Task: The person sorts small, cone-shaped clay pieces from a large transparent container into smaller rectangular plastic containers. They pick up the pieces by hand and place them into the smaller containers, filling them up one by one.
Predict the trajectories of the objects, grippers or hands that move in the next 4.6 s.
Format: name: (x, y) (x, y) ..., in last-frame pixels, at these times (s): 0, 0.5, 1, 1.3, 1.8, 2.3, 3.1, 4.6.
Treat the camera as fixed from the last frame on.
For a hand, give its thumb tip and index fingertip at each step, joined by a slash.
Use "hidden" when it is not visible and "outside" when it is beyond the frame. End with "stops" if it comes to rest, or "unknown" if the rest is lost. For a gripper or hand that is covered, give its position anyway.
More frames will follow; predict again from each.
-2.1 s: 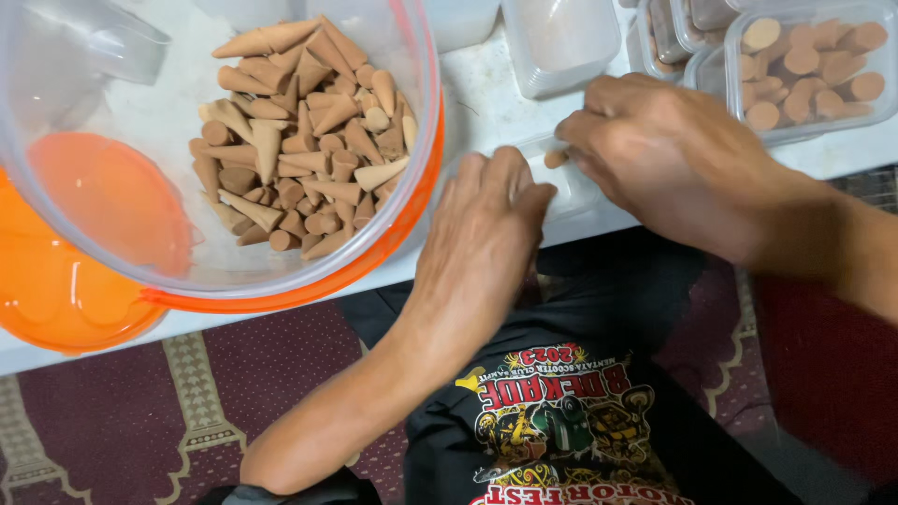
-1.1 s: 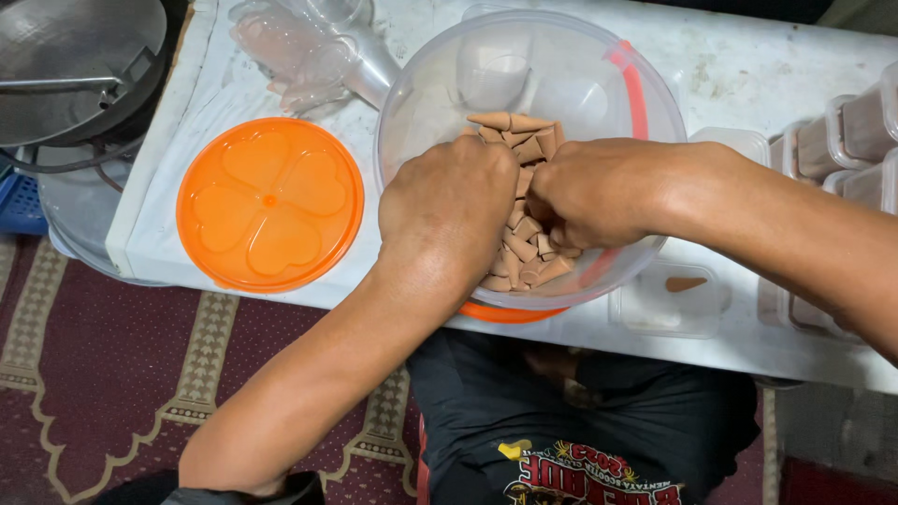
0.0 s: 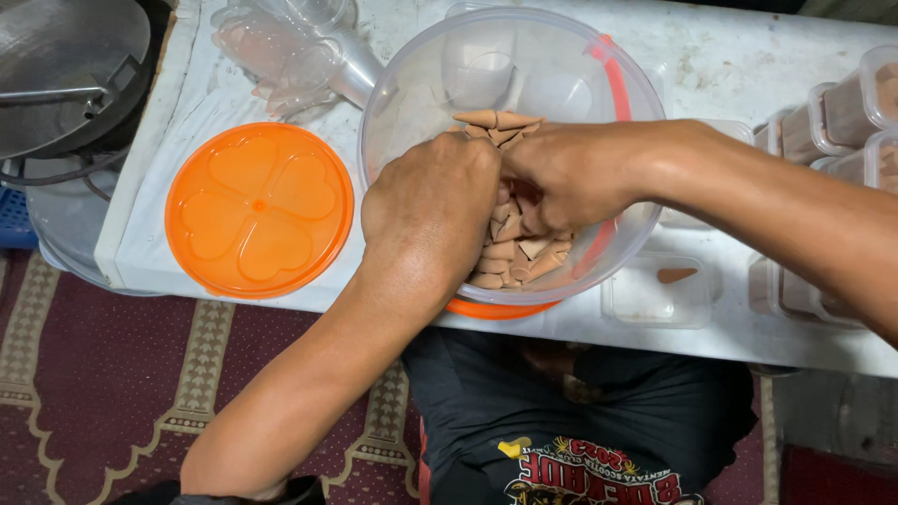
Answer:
brown clay cone: hidden (706, 177) (739, 281) (703, 284) (683, 280) (675, 281) stops
left hand: (439, 180)/(458, 186) (620, 149)/(626, 127) (721, 303)/(742, 287) (661, 346)/(679, 291) (634, 333)/(649, 299) (685, 332)/(698, 327) (448, 173)/(462, 186) (669, 194)/(664, 178)
right hand: (531, 226)/(514, 207) (747, 198)/(712, 194) (780, 306)/(767, 286) (725, 288)/(720, 283) (704, 280)/(710, 288) (763, 264)/(752, 252) (539, 215)/(551, 204) (730, 198)/(721, 196)

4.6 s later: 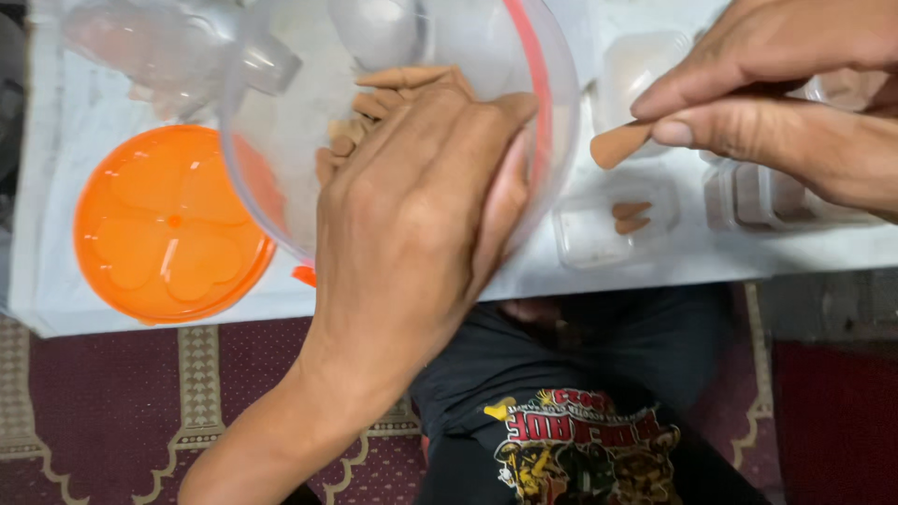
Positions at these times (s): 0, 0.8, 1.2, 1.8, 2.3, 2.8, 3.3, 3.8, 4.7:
brown clay cone: (620, 143) (619, 213) (619, 231) stops
left hand: (520, 137)/(520, 117) (599, 258)/(604, 234) (633, 292)/(622, 281) (310, 126)/(324, 131) (312, 148)/(343, 155) (315, 144)/(344, 155) (327, 154)/(349, 160) (313, 134)/(332, 137) (305, 129)/(318, 116)
right hand: (624, 120)/(617, 119) (647, 210)/(640, 210) (662, 175)/(657, 175) (439, 87)/(446, 105) (457, 138)/(465, 153) (471, 138)/(480, 154) (439, 126)/(439, 145) (433, 104)/(442, 126) (421, 161)/(422, 144)

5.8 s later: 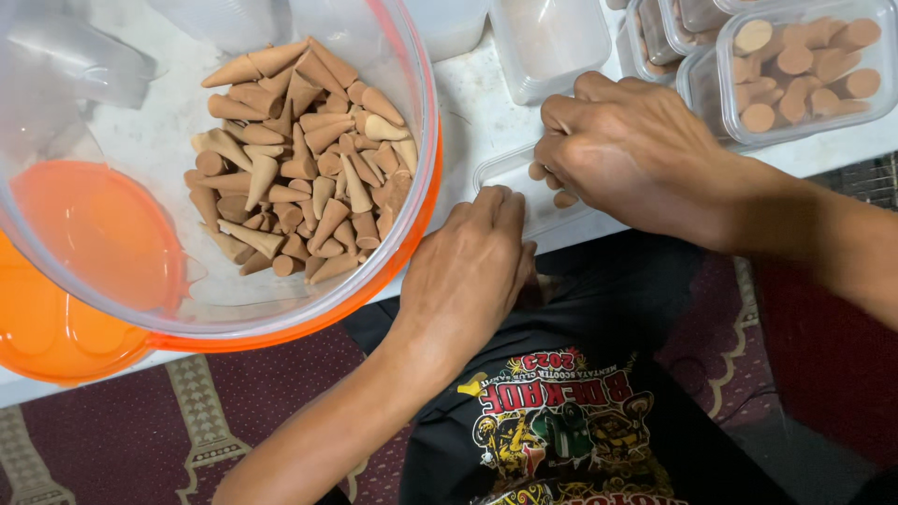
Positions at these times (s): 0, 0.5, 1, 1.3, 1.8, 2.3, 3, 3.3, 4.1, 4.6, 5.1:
brown clay cone: hidden hidden hidden hidden hidden hidden (284, 137) (509, 128) (533, 185) (535, 194) (535, 194)
left hand: (523, 246)/(508, 234) (521, 273)/(512, 240) outside/(23, 183) (62, 193)/(85, 188) (50, 187)/(104, 194) (52, 187)/(99, 208) (95, 174)/(137, 197) (371, 177)/(389, 156) (529, 248)/(514, 221) (533, 331)/(519, 279) (37, 193)/(59, 153)
right hand: (561, 180)/(568, 162) (560, 179)/(547, 167) (344, 153)/(347, 140) (256, 176)/(246, 184) (234, 168)/(259, 172) (266, 176)/(307, 173) (294, 158)/(238, 126) (505, 178)/(482, 156) (542, 180)/(556, 182) (563, 167)/(570, 157) (249, 176)/(282, 162)

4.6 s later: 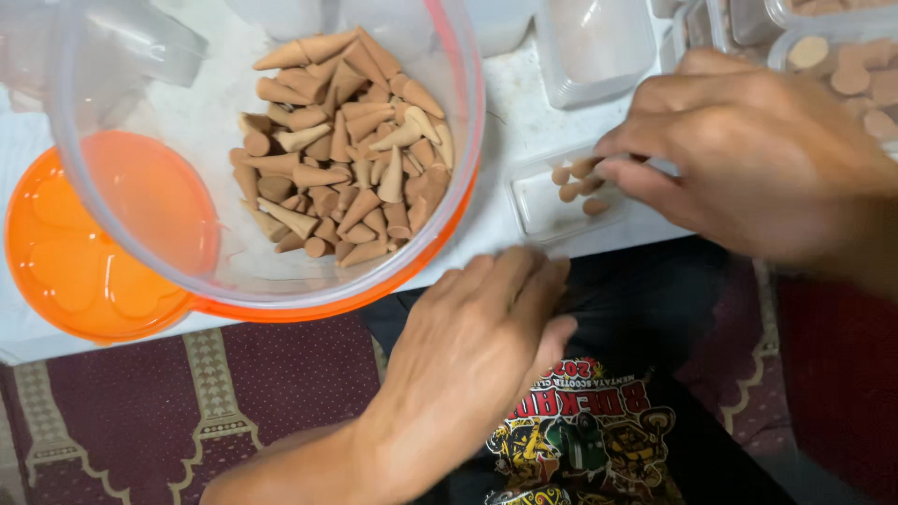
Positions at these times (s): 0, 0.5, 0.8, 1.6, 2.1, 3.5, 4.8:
brown clay cone: hidden hidden hidden hidden (412, 144) (582, 211) hidden
left hand: (569, 328)/(559, 275) (134, 143)/(152, 109) (191, 184)/(174, 110) (234, 232)/(243, 139) (56, 99)/(71, 29) (544, 253)/(538, 246) (241, 145)/(203, 168)
right hand: (611, 168)/(618, 160) (314, 149)/(344, 138) (317, 125)/(365, 132) (345, 224)/(367, 244) (378, 171)/(369, 176) (603, 187)/(611, 199) (441, 120)/(435, 179)

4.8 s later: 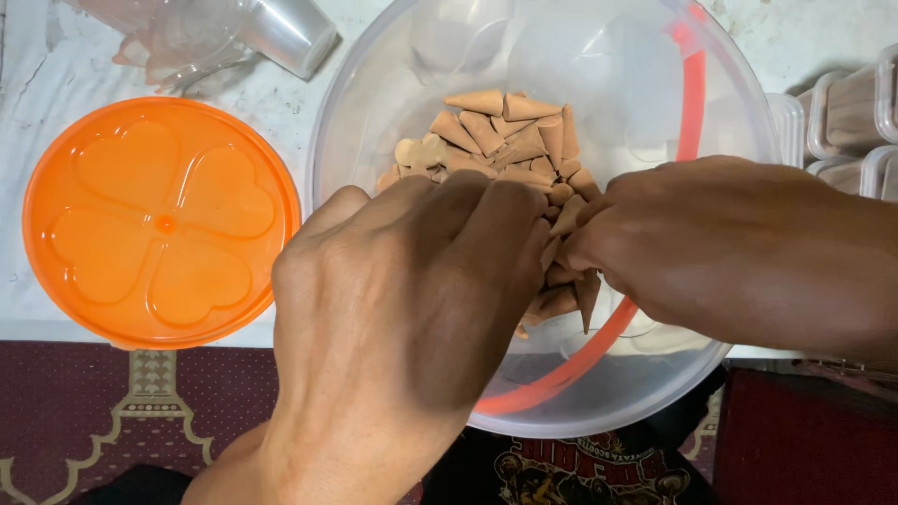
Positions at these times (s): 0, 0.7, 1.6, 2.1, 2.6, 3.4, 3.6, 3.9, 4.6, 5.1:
brown clay cone: hidden hidden hidden (806, 295) (724, 288) (645, 282) stops
left hand: (515, 241)/(487, 266) (564, 238)/(490, 259) (513, 230)/(516, 210) outside (665, 368)/(669, 328) outside/(762, 447) outside (415, 252)/(416, 258) (397, 196)/(420, 214) (436, 175)/(440, 172)
right hand: (684, 248)/(658, 304) (634, 258)/(603, 304) (557, 276)/(564, 323) (816, 337)/(772, 289) (717, 308)/(714, 314) (774, 295)/(760, 270) (820, 274)/(791, 256) (609, 246)/(651, 257) (509, 175)/(519, 204) (534, 185)/(537, 213)

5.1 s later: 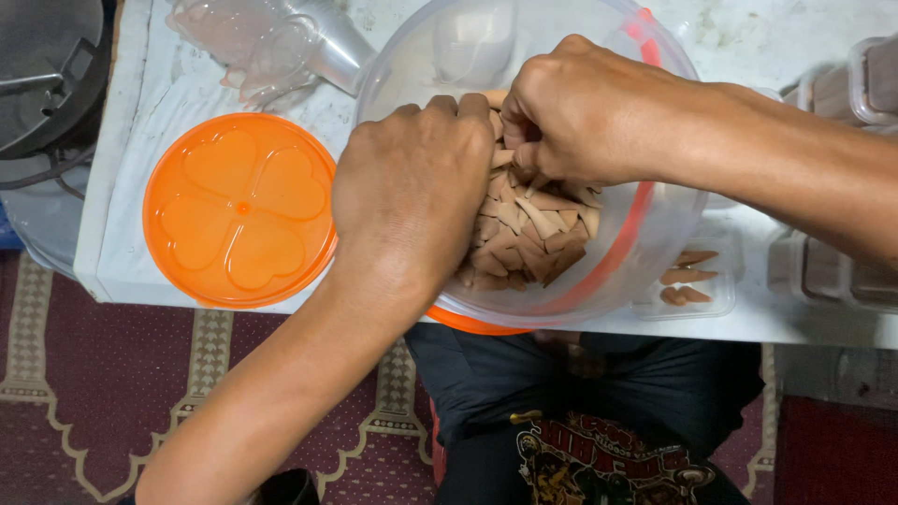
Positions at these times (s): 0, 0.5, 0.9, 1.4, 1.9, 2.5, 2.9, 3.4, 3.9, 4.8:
brown clay cone: hidden (660, 198) (714, 275) (661, 270) stops
left hand: (457, 138)/(460, 138) (731, 234)/(682, 206) (755, 374)/(780, 338) (659, 332)/(653, 304) (746, 475)/(754, 417) (469, 132)/(471, 107) (469, 171)/(485, 136) (475, 142)/(508, 119) (493, 140)/(508, 118) (578, 187)/(590, 183)
right hand: (534, 147)/(538, 170) (723, 209)/(688, 203) (769, 283)/(737, 277) (683, 268)/(695, 277) (772, 206)/(763, 200) (541, 187)/(537, 197) (554, 202)/(579, 219) (530, 256)/(524, 289) (555, 209)/(531, 222) (765, 254)/(742, 242)

